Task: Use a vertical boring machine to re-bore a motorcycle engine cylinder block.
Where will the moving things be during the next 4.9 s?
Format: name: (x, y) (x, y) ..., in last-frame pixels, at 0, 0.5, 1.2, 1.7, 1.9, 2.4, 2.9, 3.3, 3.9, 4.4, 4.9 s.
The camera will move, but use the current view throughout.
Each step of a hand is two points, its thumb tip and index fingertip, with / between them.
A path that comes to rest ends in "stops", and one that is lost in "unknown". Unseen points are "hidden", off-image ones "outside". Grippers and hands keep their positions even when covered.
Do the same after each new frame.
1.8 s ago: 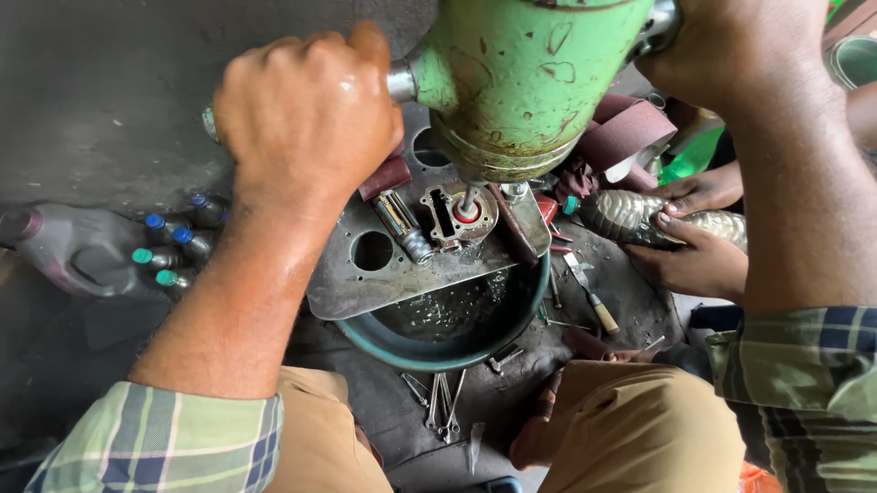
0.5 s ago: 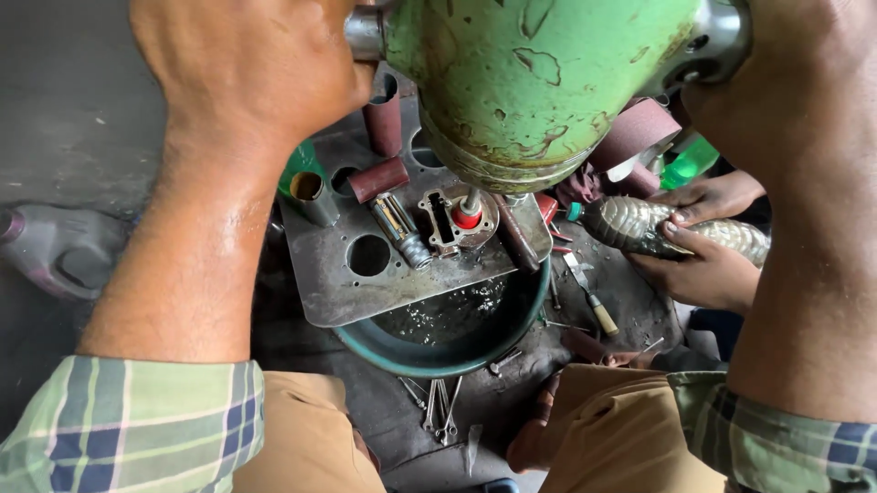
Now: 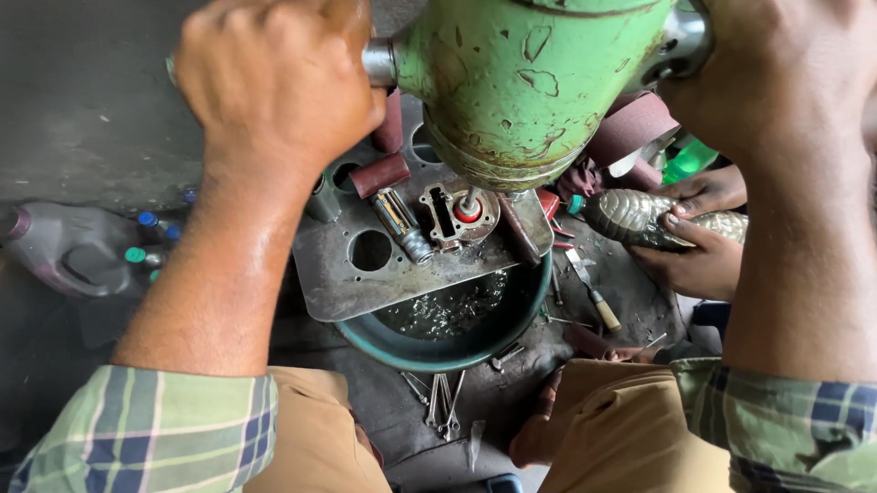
green two-handled boring drill: (528, 75) (550, 76) (519, 79) (553, 73) (550, 75) (535, 78) (550, 72) (546, 72) (534, 78) (540, 72) (532, 83)
left hand: (338, 57)/(345, 35) (379, 83)/(375, 89) (333, 43)/(337, 25) (377, 93)/(378, 107) (364, 75)/(362, 78) (335, 51)/(346, 29) (372, 88)/(372, 104) (345, 61)/(345, 47) (350, 87)/(344, 75) (360, 82)/(356, 79) (356, 83)/(349, 38)
right hand: (682, 63)/(698, 6) (666, 31)/(687, 16) (710, 77)/(709, 46) (645, 38)/(685, 19) (666, 51)/(688, 24) (678, 82)/(697, 14) (675, 40)/(689, 15) (673, 58)/(677, 17) (669, 65)/(690, 22) (669, 54)/(686, 40) (699, 91)/(714, 41)

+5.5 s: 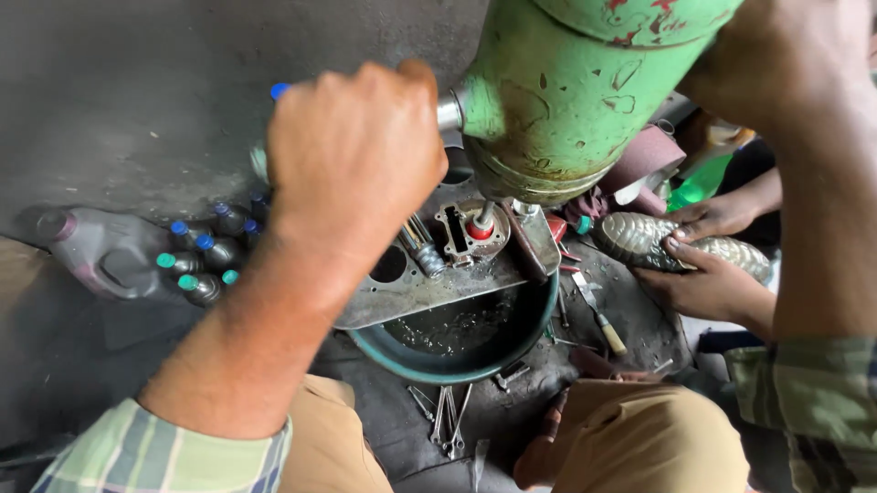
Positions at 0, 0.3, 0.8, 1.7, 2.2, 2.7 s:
green two-handled boring drill: (569, 89) (564, 91) (560, 98) (572, 87) (545, 92) (557, 95)
left hand: (399, 102)/(394, 108) (381, 82)/(376, 35) (385, 106)/(381, 93) (374, 58)/(380, 54) (367, 84)/(366, 57) (389, 107)/(391, 114)
right hand: (662, 62)/(690, 43) (701, 100)/(721, 44) (707, 80)/(718, 51) (710, 53)/(718, 36) (703, 83)/(712, 37) (688, 69)/(701, 71)

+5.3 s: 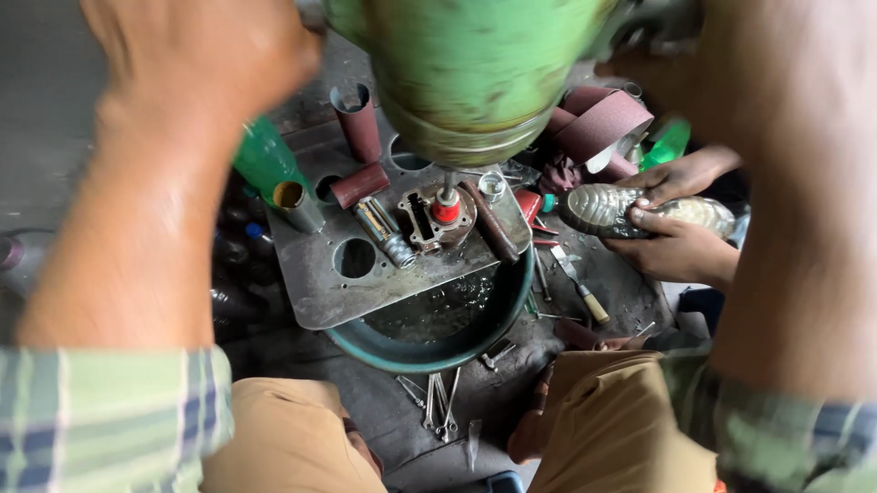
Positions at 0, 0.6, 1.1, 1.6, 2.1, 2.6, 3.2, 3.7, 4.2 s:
green two-handled boring drill: (473, 62) (514, 66) outside (229, 48) stops
red sandpaper-wrapped mandrel: (445, 211) (460, 223) (460, 227) (461, 230) (461, 233) (394, 295) (394, 288) stops
dark ribbed bottle with teal cap: hidden hidden (494, 111) (494, 111) (494, 111) (521, 153) (543, 186) (632, 284) (663, 280)
right hand: (684, 81)/(705, 24) (673, 133)/(728, 36) (468, 237)/(475, 226) (474, 222)/(478, 206) (492, 218)/(479, 206) (524, 152)/(536, 126) (545, 176)/(567, 142) (599, 293)/(592, 253) (610, 295)/(613, 250)

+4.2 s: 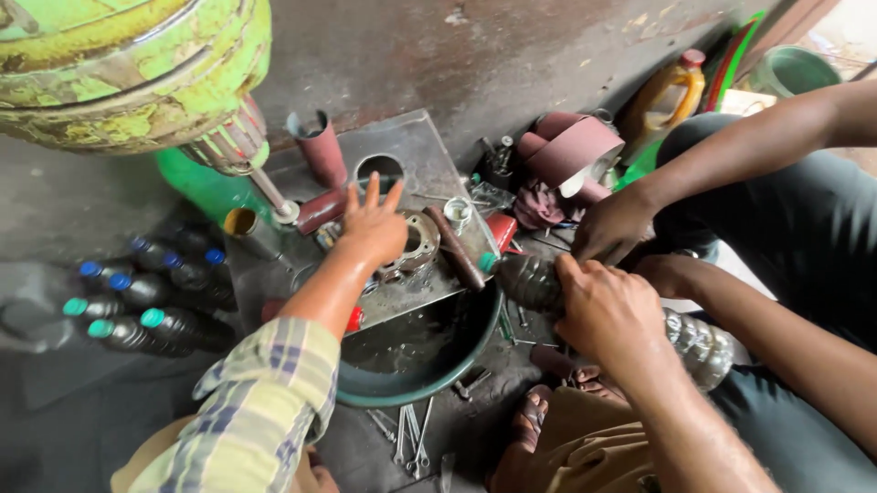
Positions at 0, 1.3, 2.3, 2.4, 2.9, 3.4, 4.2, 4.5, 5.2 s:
dark ribbed bottle with teal cap: (610, 312) (613, 284) (603, 299) (607, 296) (607, 299) (576, 273) (568, 262) (547, 192) hidden
small silver piston: (456, 211) (468, 191) (420, 230) (417, 234) (426, 252) (413, 237) (415, 248) (407, 244) (417, 238)
left hand: (396, 241)/(399, 243) (466, 217)/(463, 187) (412, 222)/(414, 214) (410, 213)/(418, 215) (433, 230)/(421, 222) (419, 208)/(422, 198) (420, 274)/(413, 253) (411, 290)/(400, 262) (422, 281)/(410, 265)
right hand: (564, 320)/(567, 270) (568, 299)/(577, 258) (556, 296)/(556, 260) (560, 293)/(557, 262) (562, 297)/(560, 264) (535, 295)/(559, 244) (537, 280)/(564, 224) (510, 224)/(546, 163) (466, 153)/(471, 141)

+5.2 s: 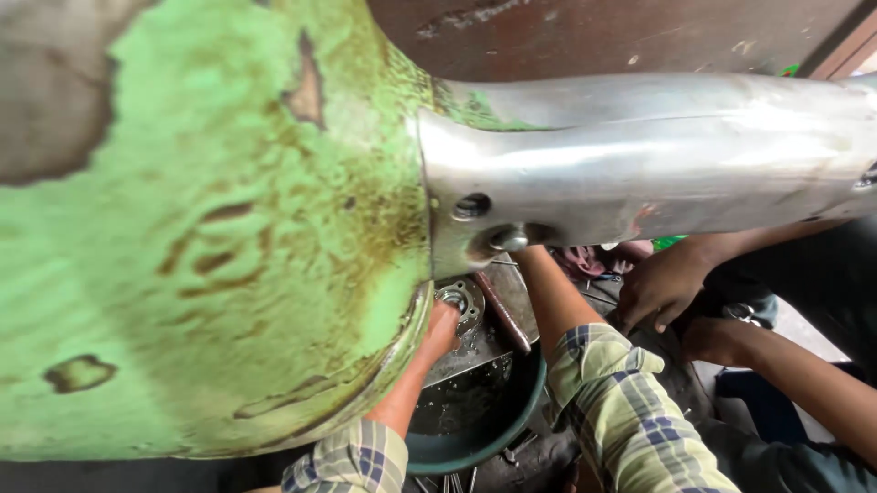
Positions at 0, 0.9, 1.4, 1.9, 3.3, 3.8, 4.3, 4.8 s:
left hand: (456, 340)/(445, 324) (440, 313)/(437, 300) (438, 288)/(439, 289) (439, 292)/(433, 282) (462, 310)/(452, 284) (460, 311)/(459, 283) (473, 317)/(465, 300) (472, 301)/(467, 275)
right hand: (497, 216)/(502, 206) (464, 326)/(474, 318) (464, 297)/(468, 288) (463, 290)/(476, 279) (446, 298)/(441, 260) (449, 317)/(457, 276) (467, 207)/(469, 187) (486, 292)/(481, 251)

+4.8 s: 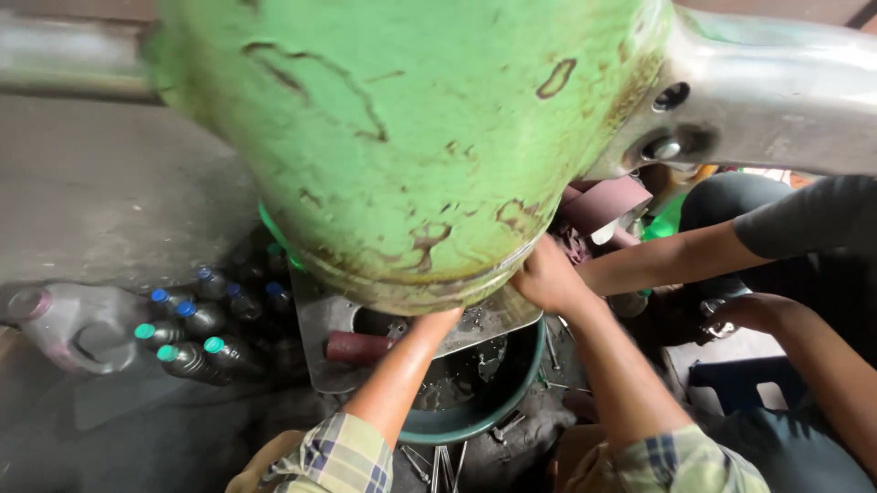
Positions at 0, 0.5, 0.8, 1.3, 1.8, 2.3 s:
metal honing head: (405, 300) (405, 300) (405, 300) (414, 340) (486, 277) hidden
left hand: (477, 275)/(472, 250) (411, 295)/(414, 283) (411, 293)/(424, 278) (386, 332)/(393, 315) (478, 287)/(474, 263) (483, 288)/(476, 246)
right hand: (496, 263)/(494, 223) (518, 325)/(538, 297) (513, 315)/(538, 278) (541, 285)/(566, 255) (552, 278)/(576, 248) (500, 269)/(509, 236)

